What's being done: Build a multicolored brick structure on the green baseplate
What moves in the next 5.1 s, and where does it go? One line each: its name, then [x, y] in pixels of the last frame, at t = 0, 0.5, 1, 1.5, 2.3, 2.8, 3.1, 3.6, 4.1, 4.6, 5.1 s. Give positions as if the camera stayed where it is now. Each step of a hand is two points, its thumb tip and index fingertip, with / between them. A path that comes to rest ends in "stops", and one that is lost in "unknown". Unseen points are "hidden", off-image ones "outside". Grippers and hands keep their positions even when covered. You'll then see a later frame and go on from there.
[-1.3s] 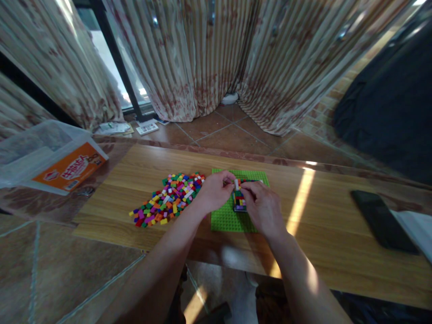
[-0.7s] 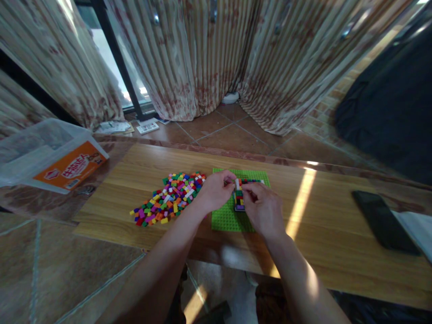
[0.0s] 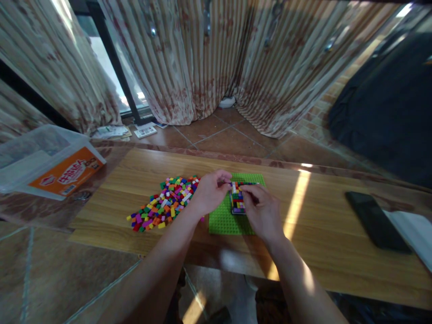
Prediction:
small purple brick: [230, 184] [236, 187] [237, 188] [237, 189] [242, 189] [240, 192] hidden hidden hidden hidden hidden
left hand: [230, 185]/[233, 181] [235, 189]/[239, 182] [236, 189]/[241, 182] [236, 190]/[244, 185] [231, 187]/[235, 188] [230, 188]/[235, 187] [229, 187]/[235, 187] [229, 188]/[235, 187] [229, 188]/[235, 187] [229, 188]/[234, 188] [194, 187]/[201, 186]

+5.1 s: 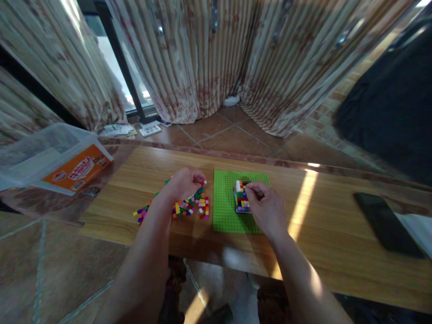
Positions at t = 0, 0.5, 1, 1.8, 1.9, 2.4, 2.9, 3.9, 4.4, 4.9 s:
small orange brick: hidden hidden hidden [216, 187] [223, 184] [240, 186] [251, 187] hidden hidden hidden
left hand: [198, 185]/[206, 185] [201, 195]/[207, 197] [201, 194]/[204, 199] [212, 187]/[215, 189] [220, 186]/[223, 188] [237, 189]/[240, 186] [228, 186]/[233, 185] [229, 188]/[235, 187] [229, 187]/[234, 187] [230, 187]/[237, 183]
right hand: [248, 189]/[244, 191] [247, 189]/[244, 190] [247, 189]/[243, 190] [247, 188]/[244, 189] [246, 188]/[242, 187] [243, 189]/[238, 186] [255, 187]/[251, 187] [251, 190]/[247, 191] stops

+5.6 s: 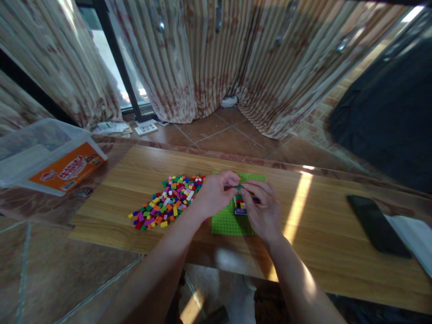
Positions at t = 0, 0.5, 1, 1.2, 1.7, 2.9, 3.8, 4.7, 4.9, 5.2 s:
small green brick: [239, 187] [254, 186] [252, 191] hidden hidden hidden hidden hidden hidden hidden
left hand: [236, 191]/[241, 185] [231, 188]/[236, 183] [229, 187]/[234, 183] [229, 188]/[234, 183] [229, 187]/[236, 185] [235, 196]/[242, 195] [234, 197]/[240, 194] [195, 187]/[201, 184] [188, 189]/[193, 188] [196, 185]/[200, 187]
right hand: [243, 190]/[239, 187] [255, 189]/[251, 189] [255, 193]/[250, 192] [254, 192]/[250, 194] [255, 190]/[254, 193] [251, 187]/[252, 192] [240, 190]/[247, 184] [243, 188]/[246, 185] [247, 186]/[247, 184] [249, 186]/[249, 183]

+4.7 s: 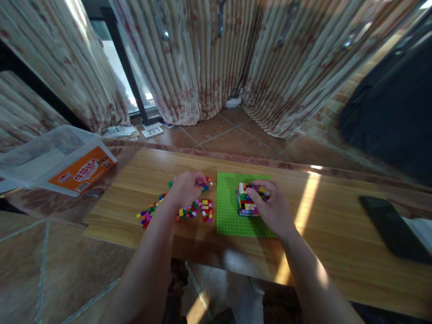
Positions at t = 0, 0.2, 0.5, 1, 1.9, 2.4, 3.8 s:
small red brick: hidden hidden [204, 182] [240, 190] [255, 188] [251, 193] hidden
left hand: [200, 188]/[206, 185] [194, 190]/[198, 188] [201, 186]/[205, 188] [237, 191]/[242, 190] [239, 191]/[244, 189] [233, 188]/[238, 186] [232, 189]/[237, 189]
right hand: [248, 189]/[251, 186] [252, 187]/[251, 185] [254, 187]/[254, 184] [246, 192]/[241, 185] [259, 189]/[253, 180] [255, 194]/[251, 193] [250, 194]/[250, 192]

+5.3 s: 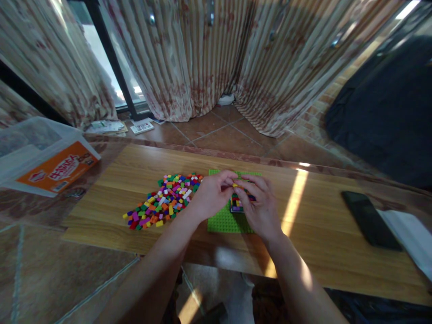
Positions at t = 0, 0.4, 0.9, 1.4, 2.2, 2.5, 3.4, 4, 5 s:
small yellow brick: [235, 185] [239, 188] [239, 188] [256, 185] hidden hidden hidden hidden hidden
right hand: [237, 189]/[232, 184] [241, 189]/[237, 188] [241, 190]/[234, 185] [258, 187]/[255, 186] [250, 190]/[249, 189] [253, 187]/[252, 188] [249, 186]/[248, 189] [244, 190]/[237, 184] [245, 190]/[241, 190]

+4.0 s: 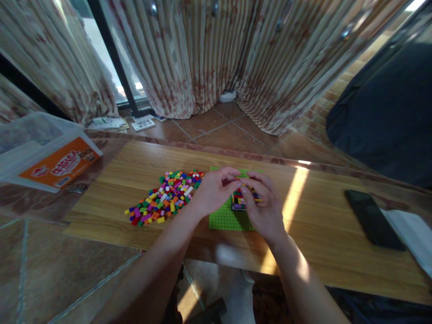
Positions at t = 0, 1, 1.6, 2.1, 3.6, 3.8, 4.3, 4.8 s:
left hand: [239, 183]/[242, 178] [239, 183]/[243, 178] [233, 182]/[237, 179] [232, 183]/[237, 181] [215, 171]/[219, 166] stops
right hand: [246, 188]/[239, 181] [247, 188]/[243, 187] [248, 192]/[244, 192] [249, 192]/[244, 189] [221, 205]/[215, 205] [201, 218]/[195, 210] [202, 218]/[197, 198] [205, 209]/[199, 201]

